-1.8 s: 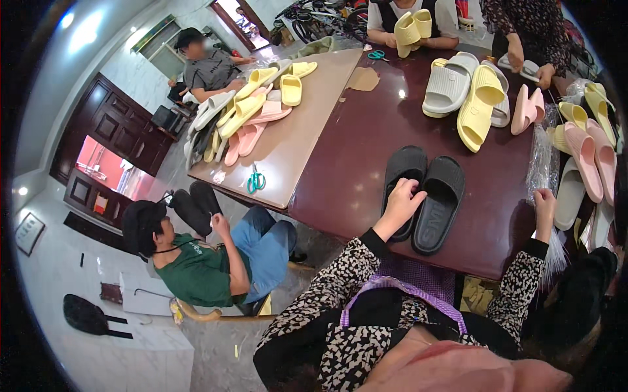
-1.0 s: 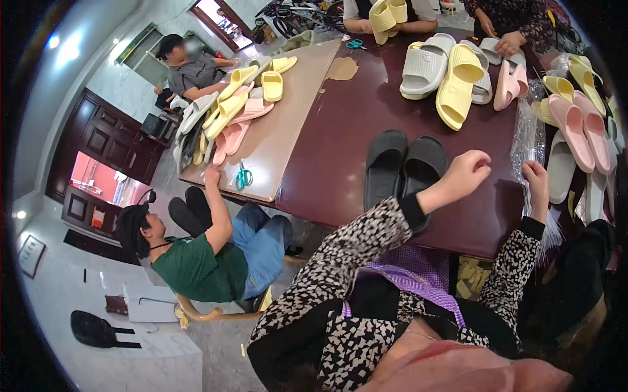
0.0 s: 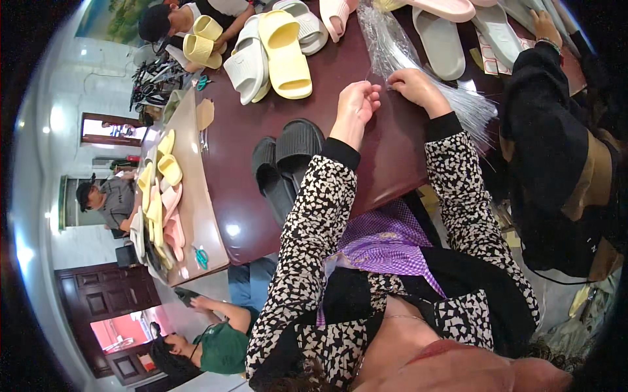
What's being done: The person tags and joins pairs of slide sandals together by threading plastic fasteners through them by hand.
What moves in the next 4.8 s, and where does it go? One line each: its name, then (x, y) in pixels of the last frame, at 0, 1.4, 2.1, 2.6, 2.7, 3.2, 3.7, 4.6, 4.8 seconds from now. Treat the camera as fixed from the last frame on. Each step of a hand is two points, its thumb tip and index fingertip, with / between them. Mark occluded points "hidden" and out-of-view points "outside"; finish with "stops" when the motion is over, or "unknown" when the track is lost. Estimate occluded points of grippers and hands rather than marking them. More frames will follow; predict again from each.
thin clear plastic fastener: (377, 80) (276, 185) (317, 204) (329, 223) (330, 220) (320, 162) (339, 159) (318, 151) (301, 153)
left hand: (370, 81)/(370, 82) (263, 181)/(266, 186) (297, 202)/(301, 202) (317, 221)/(321, 222) (315, 215)/(319, 215) (299, 163)/(303, 163) (303, 166)/(306, 165) (292, 166)/(294, 164) (286, 163)/(289, 160)
right hand: (394, 84)/(391, 80) (406, 66)/(397, 60) (327, 197)/(321, 192) (343, 226)/(342, 221) (341, 218)/(343, 213) (326, 157)/(328, 154) (342, 99)/(357, 97) (300, 99)/(304, 97) (270, 125)/(272, 123)

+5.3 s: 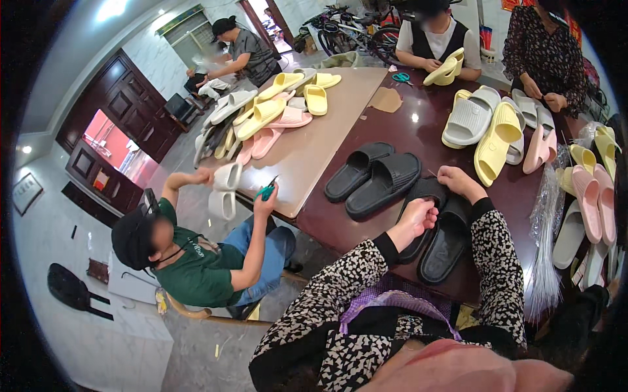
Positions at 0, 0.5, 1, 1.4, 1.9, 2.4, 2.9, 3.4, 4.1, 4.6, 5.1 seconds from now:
thin clear plastic fastener: (441, 207) (440, 207) (453, 181) (455, 175) (455, 177) (453, 177) (454, 177) (455, 180) stops
left hand: (432, 201)/(433, 203) (427, 204)/(430, 202) (447, 180)/(451, 174) (448, 180)/(449, 181) (451, 173)/(452, 174) (452, 174)/(452, 172) (452, 172)/(451, 171) (451, 177)/(452, 178) (452, 180)/(451, 182) stops
right hand: (439, 180)/(440, 179) (452, 175)/(453, 174) (458, 181)/(457, 180) (461, 177)/(460, 177) (458, 183)/(457, 179) (456, 184)/(455, 181) (457, 182)/(456, 180) (459, 184)/(460, 183) stops

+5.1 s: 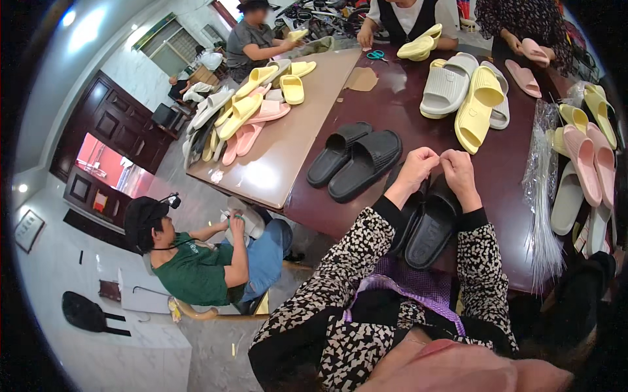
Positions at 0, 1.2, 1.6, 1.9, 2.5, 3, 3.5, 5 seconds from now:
pair of black slide sandals: (424, 220) (434, 194) (472, 182) hidden hidden hidden hidden hidden
pair of black slide sandals: (354, 162) (354, 162) (354, 162) (354, 162) (364, 160) (417, 193) (417, 191) (414, 184)
left hand: (439, 157)/(438, 160) (394, 186)/(394, 180) (394, 195)/(395, 190) (397, 190)/(398, 185) (368, 151)/(357, 149) (422, 181)/(413, 178) (418, 180)/(410, 173) (495, 239)/(499, 232)
right hand: (445, 157)/(445, 159) (424, 191)/(438, 192) (478, 182)/(483, 189) (581, 124)/(581, 120) (463, 181)/(461, 174) (479, 184)/(478, 177) (537, 235)/(541, 232) (507, 240)/(510, 236)

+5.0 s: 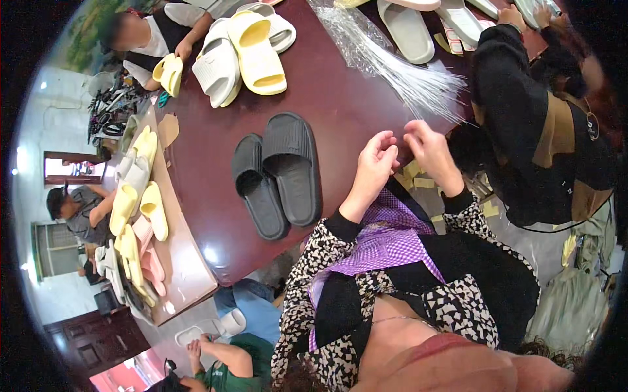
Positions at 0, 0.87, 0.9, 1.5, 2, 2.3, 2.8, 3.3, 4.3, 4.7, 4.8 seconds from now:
thin clear plastic fastener: (400, 140) (402, 141) (402, 141) (349, 150) (301, 160) (286, 162) (308, 159) (301, 161) (287, 167) (296, 159) (291, 159)
left hand: (396, 148)/(394, 135) (404, 157)/(409, 143) (403, 156)/(407, 144) (369, 150)/(373, 150) (304, 161)/(306, 159) (302, 168)/(301, 166) (317, 160)/(318, 156) (300, 161)/(301, 157) (282, 167)/(283, 162) (290, 160)/(291, 155) (286, 161)/(287, 156)
right hand: (410, 135)/(410, 127) (411, 158)/(409, 158) (411, 157)/(408, 158) (386, 108)/(373, 94) (393, 83)/(383, 74) (397, 81)/(387, 72) (390, 89)/(388, 79) (391, 82)/(391, 79) (402, 90)/(393, 78) (369, 106)/(360, 102) (373, 106)/(368, 104)

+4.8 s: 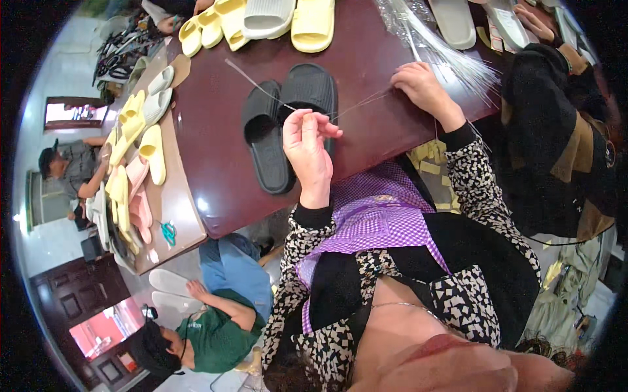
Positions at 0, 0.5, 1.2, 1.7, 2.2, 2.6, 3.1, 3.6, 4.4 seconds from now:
thin clear plastic fastener: (312, 116) (257, 122) (233, 151) (309, 151) (307, 189) (305, 165) (308, 135) (291, 127) (295, 119)
left hand: (306, 116)/(308, 112) (250, 124)/(253, 120) (212, 148)/(212, 142) (305, 164)/(306, 159) (290, 206)/(289, 199) (293, 174)/(290, 173) (321, 163)/(316, 160) (286, 140)/(281, 141) (282, 132)/(278, 134)
right hand: (399, 83)/(395, 80) (429, 71)/(427, 69) (436, 58)/(426, 52) (326, 147)/(313, 142) (336, 169)/(331, 165) (321, 147)/(320, 145) (321, 129)/(322, 127) (313, 122)/(306, 115) (318, 59)/(325, 59)

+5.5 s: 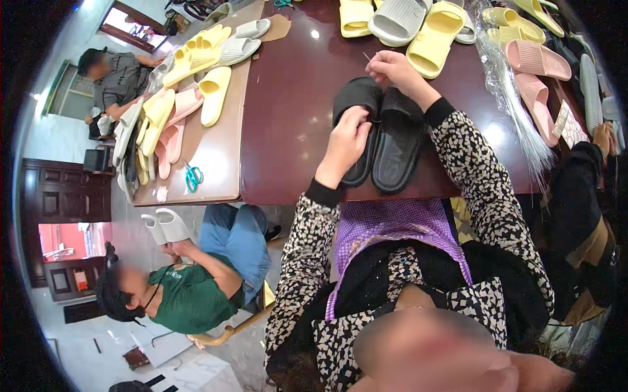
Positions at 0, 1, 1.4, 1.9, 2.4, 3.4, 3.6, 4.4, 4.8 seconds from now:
pair of black slide sandals: (379, 132) (379, 132) (379, 132) (379, 132) (379, 132) (396, 128) (413, 125) hidden hidden
thin clear plastic fastener: (375, 120) (373, 71) (372, 78) (371, 78) (379, 85) hidden hidden hidden hidden
left hand: (368, 122)/(366, 115) (367, 73)/(368, 75) (366, 74)/(368, 76) (366, 76)/(368, 77) (376, 83)/(378, 86) (346, 136)/(341, 128) (361, 135)/(356, 125) unknown
right hand: (368, 67)/(368, 71) (380, 76)/(376, 74) (378, 82)/(375, 83) (377, 80)/(374, 80) (383, 87)/(383, 87) (396, 138)/(403, 124) (398, 126)/(412, 121) unknown

